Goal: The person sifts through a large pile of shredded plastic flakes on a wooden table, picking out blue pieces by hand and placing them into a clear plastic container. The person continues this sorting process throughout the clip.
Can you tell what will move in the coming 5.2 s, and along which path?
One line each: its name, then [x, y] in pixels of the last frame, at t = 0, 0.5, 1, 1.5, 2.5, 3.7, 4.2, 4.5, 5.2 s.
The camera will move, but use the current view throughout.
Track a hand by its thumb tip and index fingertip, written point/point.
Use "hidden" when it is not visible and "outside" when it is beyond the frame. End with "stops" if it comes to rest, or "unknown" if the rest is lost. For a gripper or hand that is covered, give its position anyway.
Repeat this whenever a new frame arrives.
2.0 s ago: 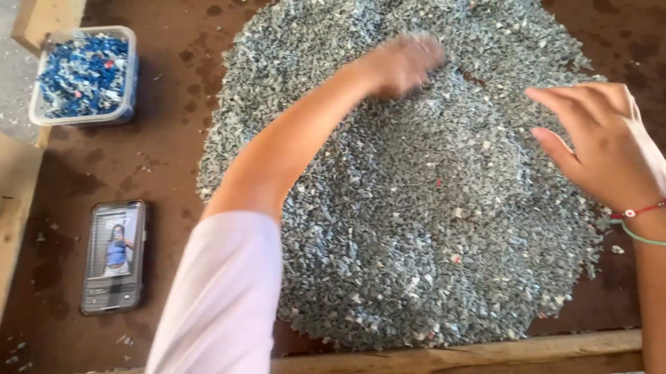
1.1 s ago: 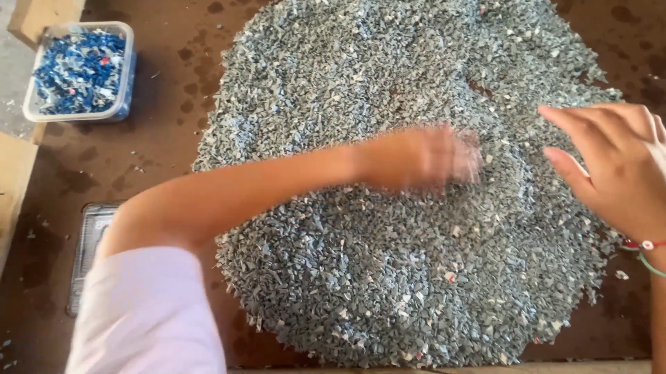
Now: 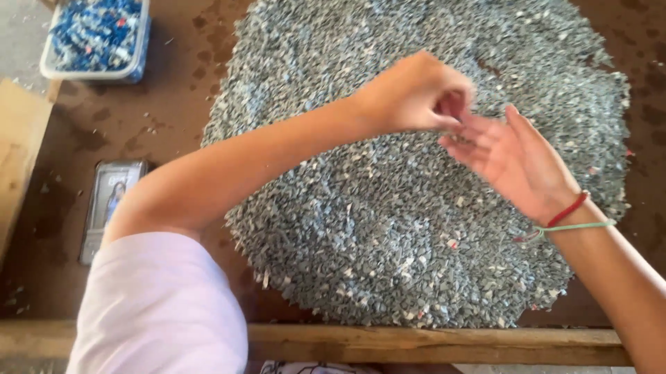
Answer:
small bunch of blue plastic flakes: hidden [466, 155] [510, 131] [487, 141] [492, 142] [501, 140] [500, 140] [500, 140] [473, 156]
left hand: [459, 132]/[460, 119] [445, 146]/[456, 144] [351, 135]/[349, 136] [355, 121]/[361, 123] [483, 120]/[486, 119] [394, 135]/[392, 139] [403, 141]/[399, 144] [397, 131]/[395, 136] [407, 132]/[414, 133]
right hand: [510, 103]/[452, 119] [475, 130]/[455, 141] [529, 110]/[497, 104] [499, 120]/[469, 119] [514, 115]/[475, 116] [523, 111]/[486, 111] [521, 112]/[484, 112] [522, 113]/[484, 113] [483, 131]/[452, 135]

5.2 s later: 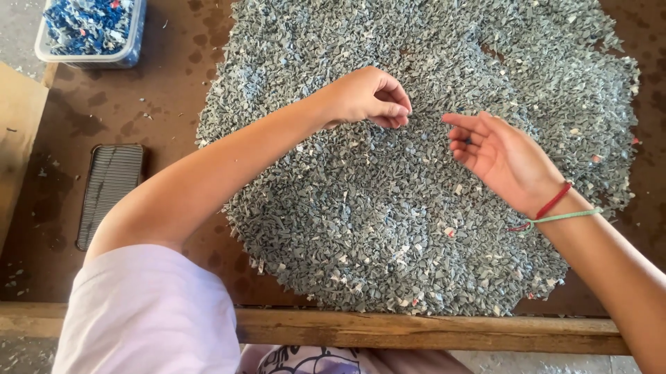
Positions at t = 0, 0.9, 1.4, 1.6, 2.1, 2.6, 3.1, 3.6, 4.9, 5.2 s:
small bunch of blue plastic flakes: [468, 140] hidden hidden hidden hidden hidden hidden hidden [460, 150] [451, 160]
left hand: [401, 116]/[409, 116] [451, 162]/[452, 160] outside [407, 49]/[442, 43] [411, 16]/[429, 15] outside outside [402, 19]/[407, 12] [426, 83]/[438, 80] [424, 176]/[435, 184]
right hand: [478, 113]/[447, 118] [449, 147]/[434, 170] [463, 135]/[453, 165] [472, 127]/[466, 161] [468, 128]/[457, 163] [480, 118]/[460, 152] [496, 108]/[469, 136] [493, 108]/[465, 134] [489, 113]/[445, 128] [450, 153]/[418, 168]

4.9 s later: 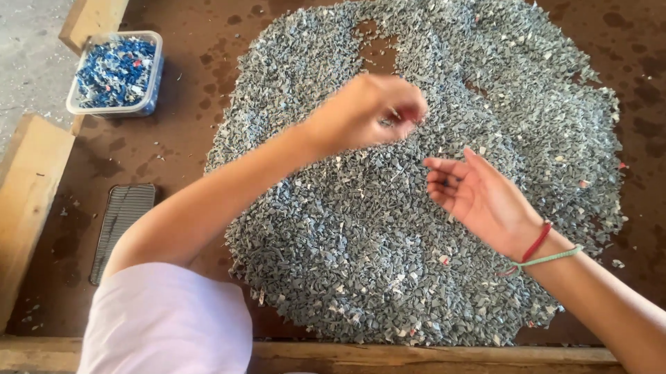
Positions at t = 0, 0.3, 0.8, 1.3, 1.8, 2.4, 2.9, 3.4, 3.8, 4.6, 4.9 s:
small bunch of blue plastic flakes: [446, 183] [439, 192] [426, 205] [432, 197] [432, 195] [434, 198] [436, 201] [440, 195] [439, 195] [449, 185] [457, 181]
left hand: [408, 124]/[418, 121] [413, 209]/[423, 216] [357, 113]/[365, 111] [364, 122]/[368, 118] [367, 117]/[368, 116] [424, 205]/[434, 205] [391, 70]/[396, 73] [390, 71]/[394, 81] [390, 78]/[390, 77] [445, 181]/[453, 178] [442, 149]/[461, 157]
right hand: [470, 149]/[431, 162] [438, 185]/[410, 200] [442, 175]/[406, 193] [442, 167]/[410, 182] [442, 166]/[410, 180] [440, 180]/[408, 195] [441, 169]/[405, 187] [444, 164]/[410, 179] [446, 163]/[412, 179] [464, 150]/[433, 158] [468, 147]/[439, 155]

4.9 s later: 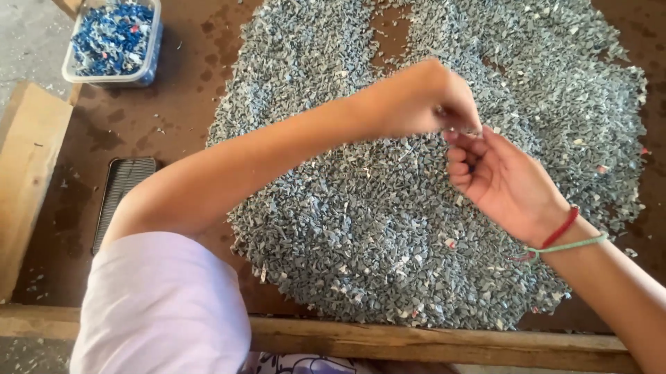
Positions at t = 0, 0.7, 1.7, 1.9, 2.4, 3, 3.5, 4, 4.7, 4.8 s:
small bunch of blue plastic flakes: [470, 164] [474, 161] [455, 178] [450, 180] [423, 232] [445, 186] [447, 183] [447, 183] [422, 210] [406, 212]
left hand: [457, 129]/[478, 138] [385, 99]/[389, 106] [393, 107]/[394, 106] [419, 152]/[424, 152] [375, 197]/[375, 209] [350, 127]/[354, 124] [346, 129]/[351, 123] [357, 121]/[360, 121] [291, 197]/[303, 215] [255, 254]/[244, 268]
right hand: [485, 127]/[453, 135] [490, 123]/[449, 132] [468, 137]/[430, 152] [461, 145]/[424, 158] [424, 195]/[405, 228] [449, 154]/[418, 168] [453, 150]/[420, 164] [453, 151]/[420, 163] [426, 178]/[395, 187] [407, 185]/[379, 194]

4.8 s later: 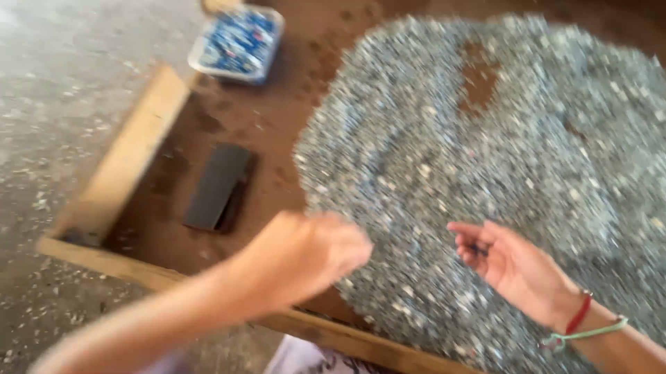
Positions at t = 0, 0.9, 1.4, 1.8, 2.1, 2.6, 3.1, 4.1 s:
left hand: [350, 255]/[340, 265] [249, 234]/[260, 230] [274, 246]/[290, 238] [361, 276]/[372, 276] [372, 250]/[381, 257] [380, 254]/[383, 256] [376, 268]/[381, 268] [372, 252]/[379, 262]
right hand: [486, 224]/[453, 227] outside outside outside [584, 98]/[568, 94] [480, 127]/[493, 94] [477, 218]/[439, 172] [557, 106]/[555, 106]

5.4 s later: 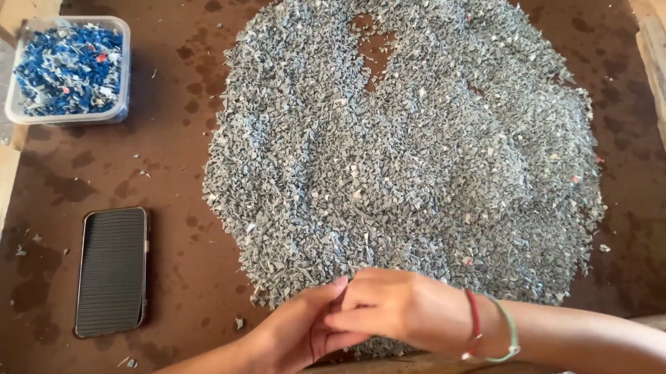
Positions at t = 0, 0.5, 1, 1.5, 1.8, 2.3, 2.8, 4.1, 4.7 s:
left hand: [344, 282]/[371, 294] [346, 278]/[361, 297] [341, 270]/[376, 290] [334, 266]/[370, 283] [333, 262]/[369, 280] [334, 263]/[369, 279] [334, 262]/[369, 280] [331, 258]/[366, 277] [333, 257]/[366, 276]
right hand: [342, 328]/[336, 323] [341, 324]/[328, 315] [442, 242]/[393, 244] [456, 98]/[457, 91] [458, 100]/[460, 95] [450, 105]/[453, 98] [443, 106]/[446, 101] [451, 105]/[453, 95] [454, 96]/[460, 95]

